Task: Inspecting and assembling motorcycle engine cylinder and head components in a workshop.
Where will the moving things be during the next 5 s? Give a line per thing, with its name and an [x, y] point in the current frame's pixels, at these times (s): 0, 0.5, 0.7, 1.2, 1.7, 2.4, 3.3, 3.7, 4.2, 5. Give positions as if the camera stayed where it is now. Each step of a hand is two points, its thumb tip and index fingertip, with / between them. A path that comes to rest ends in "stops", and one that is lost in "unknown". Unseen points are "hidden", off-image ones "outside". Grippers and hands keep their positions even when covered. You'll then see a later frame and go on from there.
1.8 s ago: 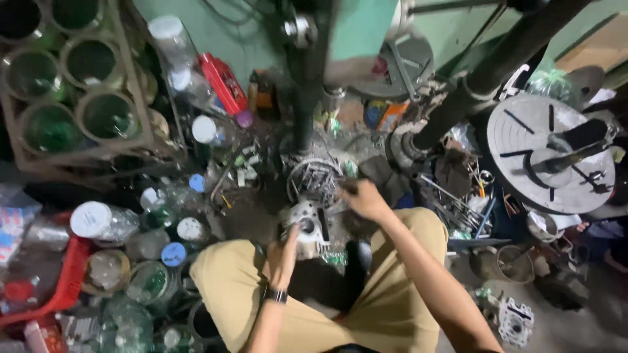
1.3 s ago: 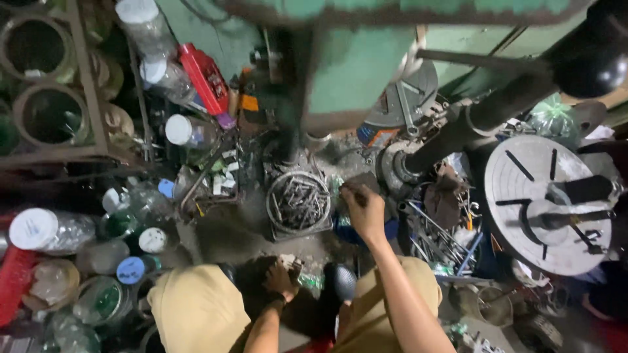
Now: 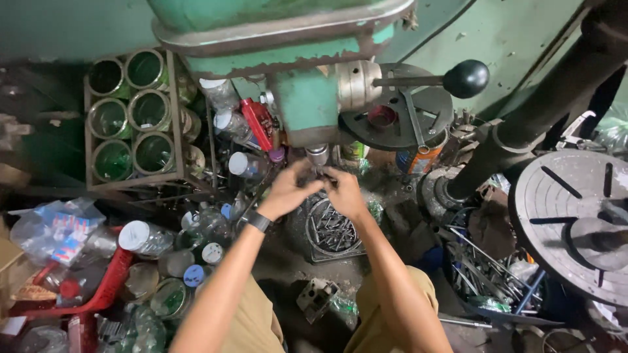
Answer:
silver finned cylinder head: [317, 298] [317, 298] [317, 298] [317, 298] [301, 299] [307, 244] [305, 171] [307, 172] [307, 168] [304, 165]
left hand: [313, 179]/[313, 161] [312, 194]/[304, 196] [252, 123]/[250, 125] [266, 82]/[259, 82] [313, 284]/[309, 276] [303, 246]/[300, 244] [299, 175]/[310, 183] [296, 174]/[309, 178] [296, 171]/[306, 177] [297, 167]/[307, 175]
right hand: [324, 180]/[321, 168] [318, 175]/[320, 169] [320, 169]/[322, 167] [316, 171]/[325, 169] [308, 171]/[318, 173] [312, 168]/[317, 165] [331, 169]/[348, 154] [331, 181]/[334, 178] [335, 179]/[336, 171] [334, 175]/[342, 160]

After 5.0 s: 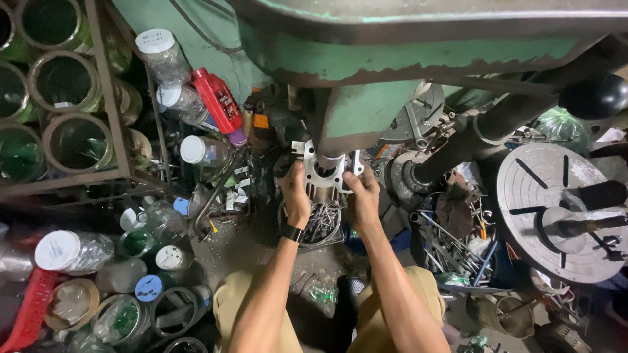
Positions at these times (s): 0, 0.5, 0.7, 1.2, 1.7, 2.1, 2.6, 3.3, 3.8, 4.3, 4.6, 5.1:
silver finned cylinder head: [326, 171] [326, 170] [324, 169] [323, 170] [323, 175] [325, 234] [324, 279] [269, 279] [288, 281] [303, 306] [300, 309] [301, 319]
thin dark engine valve: hidden hidden hidden hidden hidden hidden hidden [414, 110] [407, 222] [325, 323] [318, 328] hidden
left hand: [298, 165]/[306, 173] [295, 160]/[305, 175] [295, 160]/[304, 174] [293, 161]/[305, 171] [295, 168]/[300, 180] [306, 212]/[308, 218] [284, 242]/[294, 237] [239, 274]/[255, 263] [258, 282]/[264, 272] [276, 307]/[276, 281] [273, 313]/[263, 284] [292, 326]/[261, 286]
right hand: [346, 176]/[350, 157] [346, 174]/[354, 154] [345, 174]/[354, 156] [343, 179]/[353, 157] [342, 185]/[353, 164] [347, 220]/[340, 215] [355, 301]/[341, 281] [410, 121]/[428, 114] [404, 230]/[405, 221] [344, 338]/[330, 335] [339, 339]/[320, 332] [327, 342]/[312, 307]

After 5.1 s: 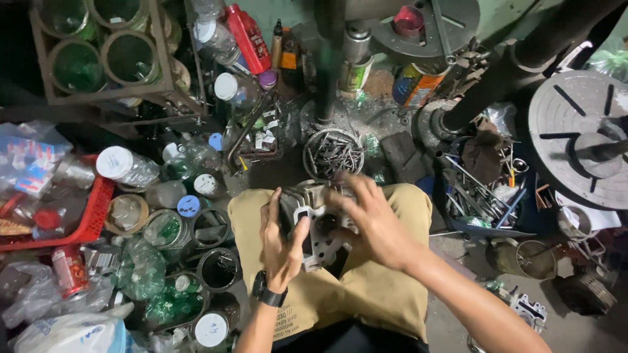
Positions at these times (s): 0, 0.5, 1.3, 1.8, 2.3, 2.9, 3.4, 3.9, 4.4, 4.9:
silver finned cylinder head: [316, 224] [322, 228] [297, 180] [269, 153] [264, 167] [302, 198] [326, 237] [321, 242] [328, 241] [331, 244]
long steel combination wrench: [441, 27] [441, 27] [441, 27] [441, 27] [441, 27] [490, 165] [430, 148] [375, 150] [370, 149] [376, 147]
left hand: [306, 220]/[279, 187] [319, 221]/[291, 187] [262, 176]/[284, 163] [256, 193]/[275, 182] [246, 211]/[265, 198] [291, 221]/[252, 170] [297, 243]/[308, 230] [305, 237]/[295, 220] [310, 236]/[305, 217] [306, 242]/[320, 231]
right hand: [339, 235]/[326, 197] [340, 234]/[336, 183] [413, 154]/[419, 144] outside [462, 63]/[465, 77] [473, 165]/[451, 168] [369, 181]/[377, 186] [339, 194]/[348, 197] [350, 186]/[351, 186] [346, 190]/[354, 191]

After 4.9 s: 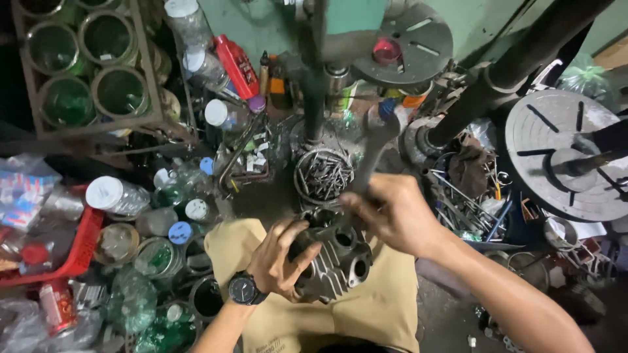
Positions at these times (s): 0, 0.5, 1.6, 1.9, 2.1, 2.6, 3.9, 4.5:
silver finned cylinder head: [330, 257] [310, 232] [290, 186] [303, 195] [308, 199] [270, 186] [293, 235] [288, 230]
long steel combination wrench: [369, 162] [545, 125] [427, 44] stops
thin dark engine valve: hidden hidden hidden hidden hidden [396, 218] [407, 209] [393, 183]
left hand: [305, 256]/[319, 244] [312, 272]/[287, 214] [295, 194]/[249, 163] [307, 199]/[263, 166] [310, 201]/[268, 165] [233, 185]/[246, 186] [309, 243]/[304, 224] [395, 188]/[394, 175]
right hand: [342, 203]/[350, 204] [495, 136]/[483, 149] [329, 206]/[316, 190] [342, 212]/[319, 204] [342, 215]/[325, 210] [416, 230]/[411, 225] [418, 214]/[412, 210] [471, 243]/[468, 237]

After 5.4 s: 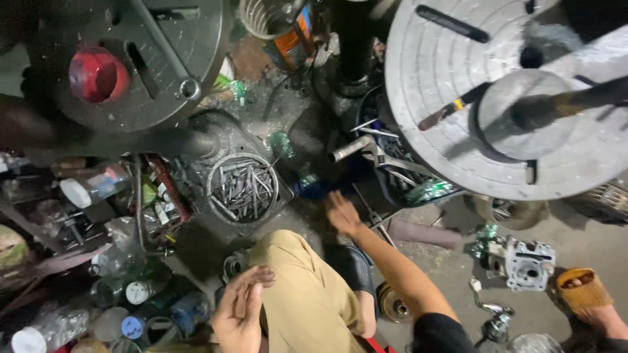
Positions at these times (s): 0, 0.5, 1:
dark blue rag: [322, 186] [283, 180] [212, 245]
left hand: [258, 288]/[254, 270] [210, 315]/[208, 296] [215, 315]/[215, 303]
right hand: [330, 208]/[328, 200] [293, 201]/[307, 201] [229, 233]/[239, 224]

